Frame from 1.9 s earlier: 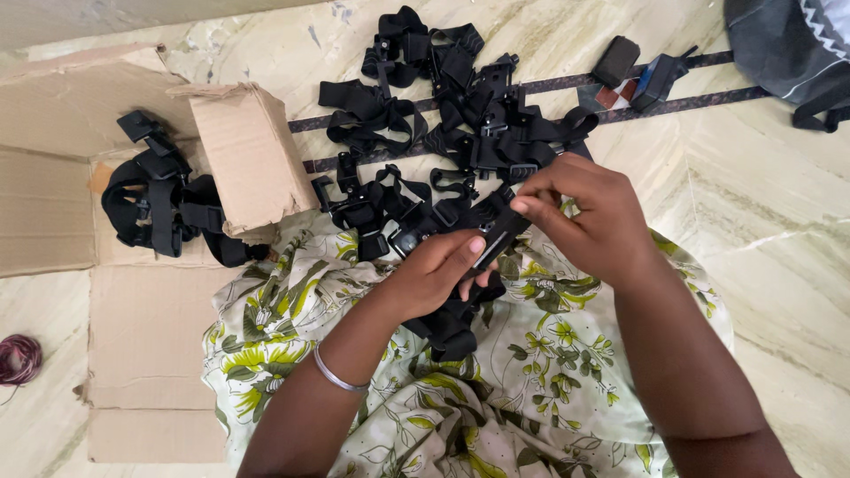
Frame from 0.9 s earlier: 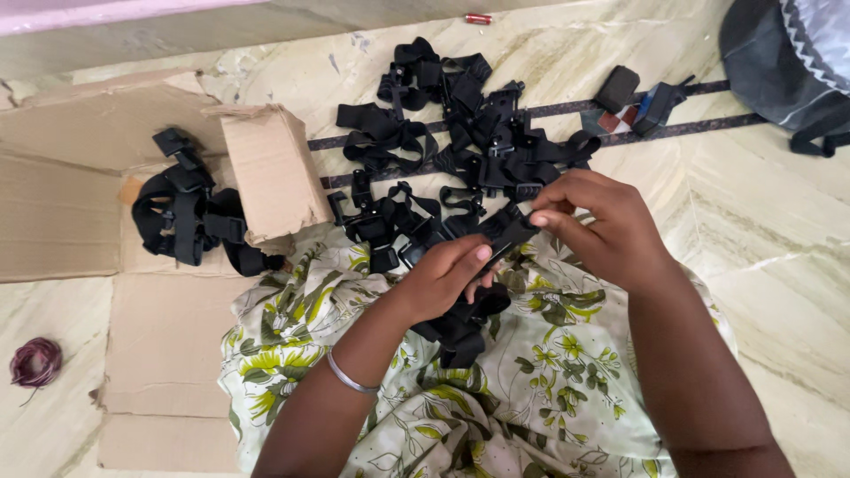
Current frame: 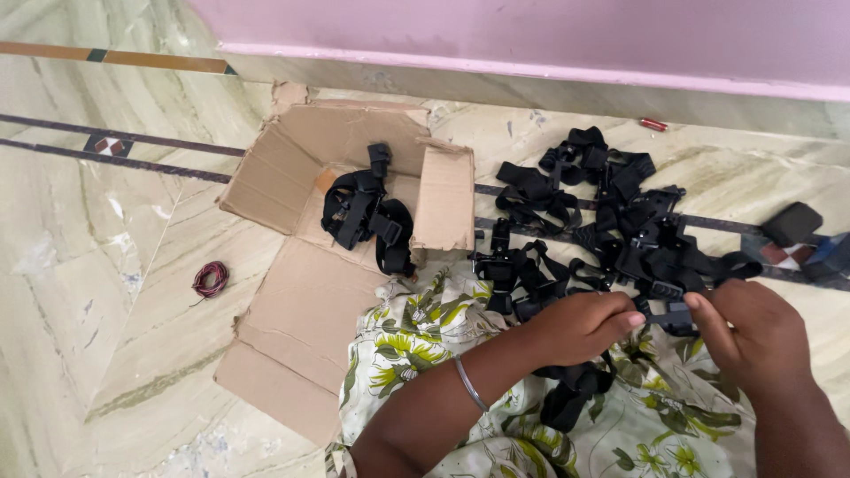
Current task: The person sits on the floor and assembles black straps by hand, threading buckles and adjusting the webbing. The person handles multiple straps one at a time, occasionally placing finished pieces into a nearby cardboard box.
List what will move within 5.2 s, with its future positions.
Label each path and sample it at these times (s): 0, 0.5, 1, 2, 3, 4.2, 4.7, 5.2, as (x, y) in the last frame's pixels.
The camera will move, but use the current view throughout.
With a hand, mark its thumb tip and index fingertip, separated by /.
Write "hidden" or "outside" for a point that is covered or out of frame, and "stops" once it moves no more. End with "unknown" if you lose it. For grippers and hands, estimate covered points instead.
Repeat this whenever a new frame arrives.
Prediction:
black head strap with plastic clamp mount: (631, 329) (639, 329) (640, 327) (644, 325) (643, 326) (639, 332) (634, 335) (613, 319)
left hand: (638, 319)/(629, 323) (638, 311)/(626, 326) (645, 315)/(630, 326) (649, 321)/(640, 321) (653, 325)/(632, 322) (645, 328)/(639, 321) (637, 315)/(620, 337) (617, 294)/(632, 326)
right hand: (690, 300)/(710, 311) (687, 296)/(685, 296) (687, 296)/(684, 289) (698, 301)/(699, 284) (704, 298)/(710, 295) (696, 320)/(689, 305) (691, 331)/(676, 314) (680, 301)/(669, 283)

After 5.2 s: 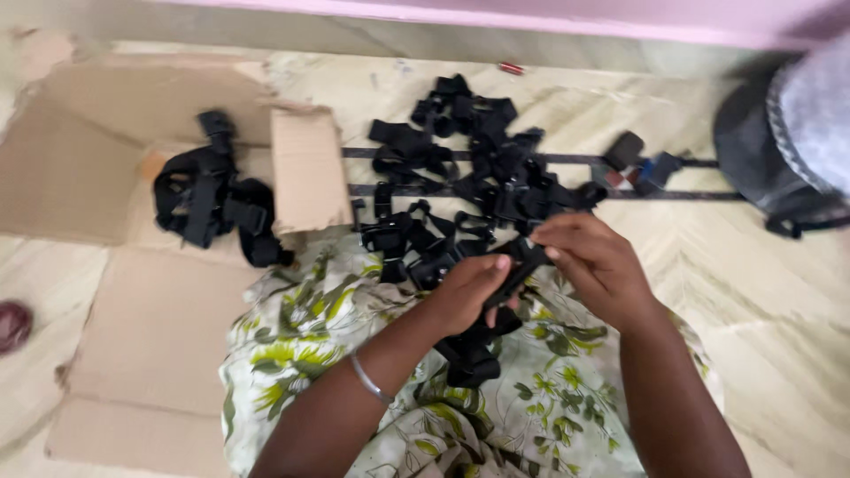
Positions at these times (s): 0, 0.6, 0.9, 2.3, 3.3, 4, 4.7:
black head strap with plastic clamp mount: (502, 285) (511, 284) (514, 285) (524, 285) (526, 281) (521, 282) (517, 283)
left hand: (501, 260)/(519, 286) (491, 251)/(522, 290) (490, 251)/(524, 284) (516, 278)/(529, 291) (514, 273)/(528, 281) (512, 271)/(528, 273) (507, 267)/(525, 268)
right hand: (553, 256)/(542, 242) (557, 256)/(554, 241) (561, 261)/(556, 246) (578, 252)/(569, 231) (577, 235)/(573, 210) (568, 246)/(572, 244) (578, 243)/(586, 230)

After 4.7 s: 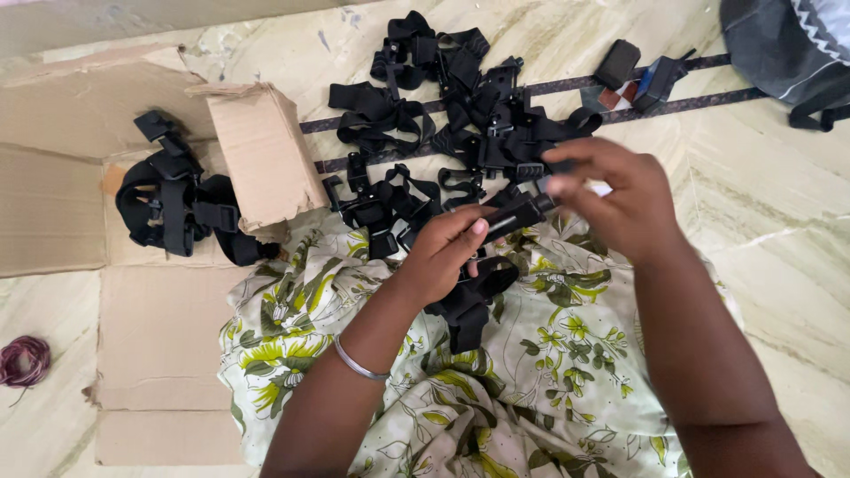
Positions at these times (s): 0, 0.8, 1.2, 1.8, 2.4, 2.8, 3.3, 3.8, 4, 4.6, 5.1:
black head strap with plastic clamp mount: (494, 236) (513, 225) (553, 199) (521, 227) (506, 223) (500, 217) (484, 235) (488, 233) (486, 235) (485, 238) (494, 231)
left hand: (481, 221)/(504, 217) (498, 218)/(516, 204) (501, 251)/(495, 207) (514, 230)/(516, 236) (502, 227)/(500, 224) (487, 218)/(497, 224) (439, 217)/(503, 215) (442, 221)/(507, 224) (441, 220)/(507, 218) (475, 208)/(499, 223) (484, 215)/(494, 218)
right hand: (555, 183)/(563, 166) (557, 201)/(553, 173) (589, 171)/(596, 140) (548, 176)/(556, 145) (524, 191)/(529, 149) (513, 212)/(522, 149) (507, 218)/(516, 150) (511, 217)/(519, 159) (509, 218)/(512, 162) (515, 215)/(515, 175) (541, 205)/(534, 177)

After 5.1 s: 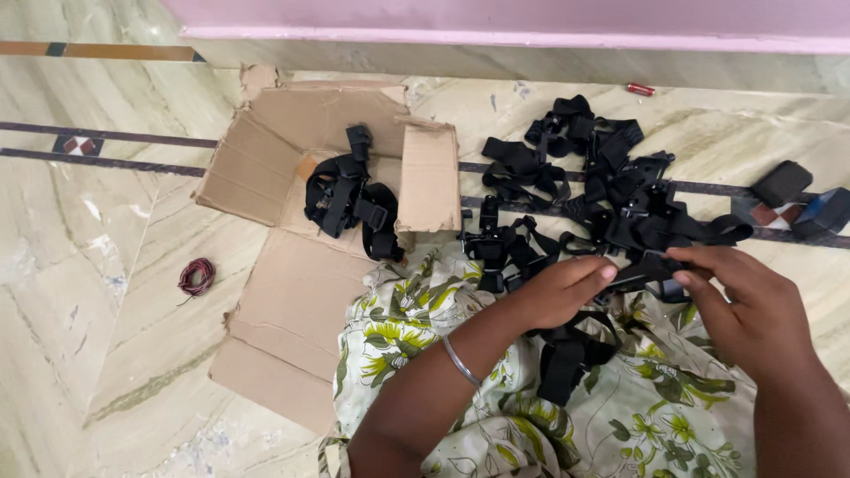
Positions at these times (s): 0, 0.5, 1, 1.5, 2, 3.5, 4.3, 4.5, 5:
right hand: (678, 277)/(678, 250) (674, 275)/(680, 253) (671, 282)/(692, 272) (677, 277)/(686, 263) (671, 279)/(680, 265) (656, 247)/(666, 239) (639, 256)/(644, 236) (639, 255)/(643, 240) (634, 257)/(638, 248)

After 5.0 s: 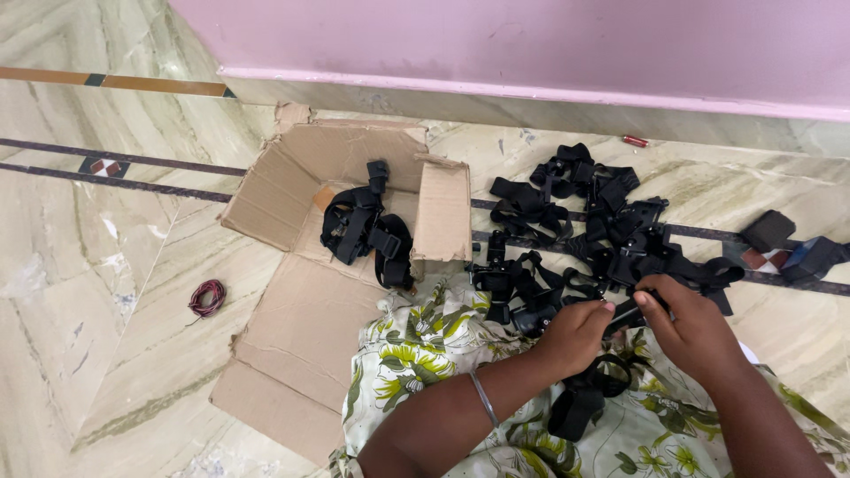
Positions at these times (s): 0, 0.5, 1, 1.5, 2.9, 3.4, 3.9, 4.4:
black head strap with plastic clamp mount: (616, 325) (611, 326) (612, 324) (616, 329) (610, 325) (602, 317) (610, 303) (608, 305)
left hand: (609, 306)/(616, 331) (602, 304)/(619, 325) (601, 302)/(617, 323) (609, 309)/(621, 332) (601, 304)/(611, 330) (593, 293)/(607, 307) (600, 284)/(599, 287) (603, 293)/(607, 289)
right hand: (636, 297)/(640, 289) (645, 296)/(650, 279) (652, 297)/(648, 275) (646, 297)/(661, 301) (641, 291)/(655, 298) (624, 298)/(634, 266) (601, 312)/(647, 240) (604, 317)/(630, 262)

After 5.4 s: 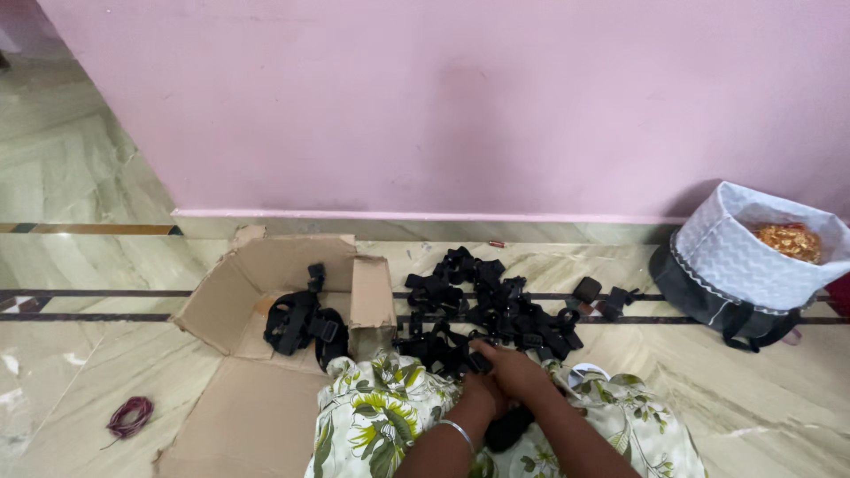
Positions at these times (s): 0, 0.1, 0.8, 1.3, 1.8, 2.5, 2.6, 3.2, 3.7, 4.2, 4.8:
black head strap with plastic clamp mount: (491, 382) (490, 382) (488, 389) (484, 373) (480, 370) (483, 377) (484, 380) (475, 374) (504, 308) (504, 319) (498, 334)
left hand: (513, 398)/(503, 382) (515, 398)/(506, 381) (513, 399)/(508, 383) (542, 420)/(531, 405) (558, 414)/(573, 366) (514, 388)/(525, 341) (507, 383)/(517, 338) (504, 346)/(514, 311) (513, 318)/(496, 283) (502, 325)/(506, 336) (498, 323)/(500, 332)
right hand: (494, 369)/(473, 341) (489, 372)/(466, 349) (487, 365)/(460, 353) (495, 367)/(459, 344) (491, 355)/(458, 332) (484, 358)/(461, 338) (485, 357)/(461, 336) (483, 336)/(468, 313) (511, 301)/(515, 269) (517, 298)/(515, 285) (553, 360)/(559, 354)

